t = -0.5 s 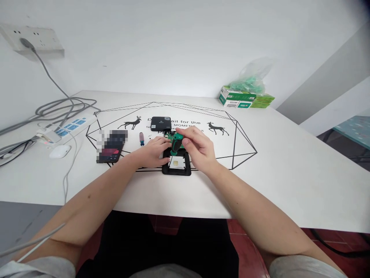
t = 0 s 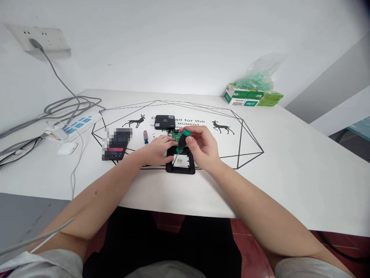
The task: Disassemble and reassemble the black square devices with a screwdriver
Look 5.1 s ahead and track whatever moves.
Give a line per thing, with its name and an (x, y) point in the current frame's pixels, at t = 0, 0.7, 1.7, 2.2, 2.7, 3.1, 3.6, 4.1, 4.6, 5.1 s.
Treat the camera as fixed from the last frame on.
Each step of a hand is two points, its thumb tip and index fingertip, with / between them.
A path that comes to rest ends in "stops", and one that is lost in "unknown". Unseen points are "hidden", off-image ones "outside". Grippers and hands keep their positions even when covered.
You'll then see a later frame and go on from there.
green and black screwdriver: (181, 145) (181, 145) (183, 145) (182, 145) (182, 145) (180, 146) (179, 146) (180, 147) (180, 146) (186, 135)
left hand: (172, 158)/(179, 147) (172, 158)/(177, 148) (172, 158)/(180, 146) (172, 158)/(178, 149) (172, 159)/(178, 149) (171, 165)/(179, 150) (171, 166)/(177, 151) (171, 165)/(179, 150) (171, 165)/(179, 150) (148, 134)/(149, 131)
right hand: (186, 139)/(184, 131) (188, 139)/(184, 133) (182, 140)/(188, 134) (184, 142)/(187, 136) (187, 140)/(190, 136) (186, 142)/(184, 138) (185, 140)/(181, 135) (180, 144)/(184, 137) (183, 143)/(181, 134) (187, 131)/(190, 121)

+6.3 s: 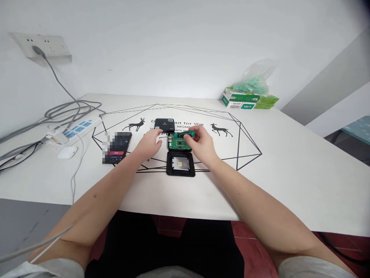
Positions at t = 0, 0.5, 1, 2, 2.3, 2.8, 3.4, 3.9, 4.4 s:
green and black screwdriver: (182, 135) (195, 130) (196, 130) (194, 137) (193, 139) (194, 141) (193, 142) (197, 140) (195, 142)
left hand: (159, 140)/(163, 133) (174, 143)/(174, 141) (176, 145)/(175, 146) (179, 161)/(176, 165) (185, 162)/(182, 164) (187, 160)/(189, 164) (186, 160)/(188, 164) (184, 161)/(188, 163) (184, 162)/(187, 165)
right hand: (185, 136)/(188, 132) (202, 124)/(207, 121) (203, 123)/(208, 120) (197, 132)/(197, 119) (194, 137)/(190, 123) (192, 138)/(188, 129) (192, 141)/(187, 132) (197, 137)/(193, 128) (193, 139)/(190, 131)

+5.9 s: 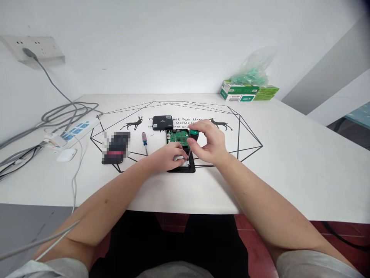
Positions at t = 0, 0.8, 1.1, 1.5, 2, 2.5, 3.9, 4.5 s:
left hand: (182, 160)/(187, 161) (182, 161)/(188, 161) (182, 160)/(187, 160) (177, 151)/(181, 152) (181, 164)/(182, 146) stops
right hand: (189, 138)/(187, 130) (183, 139)/(186, 128) (191, 134)/(186, 127) (191, 129)/(198, 126) (194, 130)/(187, 125) (193, 130)/(192, 126) (193, 131)/(193, 129) (202, 129)/(196, 128)

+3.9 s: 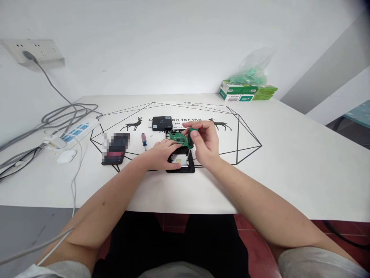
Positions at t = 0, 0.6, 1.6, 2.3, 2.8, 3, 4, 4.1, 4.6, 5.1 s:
green and black screwdriver: (191, 140) (192, 142) (194, 141) (194, 140) (195, 141) (193, 141) (206, 146) stops
black square device cover with metal plate and label: (180, 161) (181, 161) hidden (181, 161) (180, 161) (180, 161) (171, 139) (164, 129) (162, 129) (176, 139)
black square device body with green circuit board: (179, 138) (179, 138) (179, 138) (179, 138) (179, 138) (179, 138) (180, 140) (179, 139) (176, 149) (177, 152)
right hand: (192, 132)/(192, 130) (201, 129)/(195, 129) (194, 129)/(198, 129) (200, 126)/(198, 127) (193, 127)/(196, 131) (191, 127)/(195, 130) (182, 142)/(185, 144) (179, 147)/(183, 149) (177, 137)/(183, 148) (179, 151)/(176, 135)

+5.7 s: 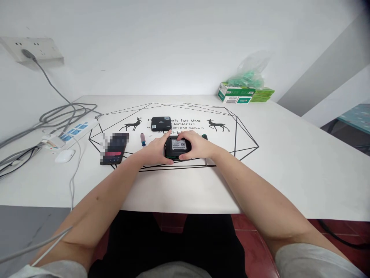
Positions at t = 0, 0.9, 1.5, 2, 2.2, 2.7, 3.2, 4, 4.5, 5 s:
left hand: (174, 164)/(173, 135) (170, 158)/(171, 143) (170, 159)/(171, 144) (171, 157)/(171, 141) (170, 155)/(171, 140) (169, 156)/(171, 140) (169, 154)/(172, 140) (170, 155)/(173, 140) (171, 155)/(174, 141) (172, 160)/(173, 141)

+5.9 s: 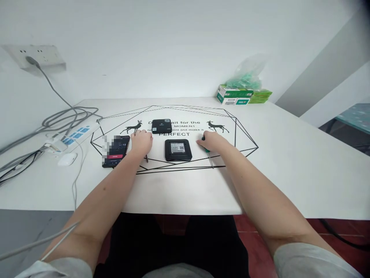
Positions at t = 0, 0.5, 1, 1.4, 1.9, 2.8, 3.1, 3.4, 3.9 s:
left hand: (151, 137)/(152, 140) (154, 135)/(156, 138) (175, 138)/(173, 144) (175, 136)/(177, 137) (150, 138)/(152, 139) (155, 137)/(155, 141) (156, 139)/(156, 142) (174, 149)/(170, 153) (172, 150)/(169, 153)
right hand: (198, 141)/(203, 138) (196, 138)/(200, 134) (174, 140)/(174, 143) (180, 137)/(180, 140) (186, 141)/(184, 146) (189, 138)/(184, 141) (182, 143)/(181, 141) (181, 146)/(181, 143) (181, 146)/(181, 142)

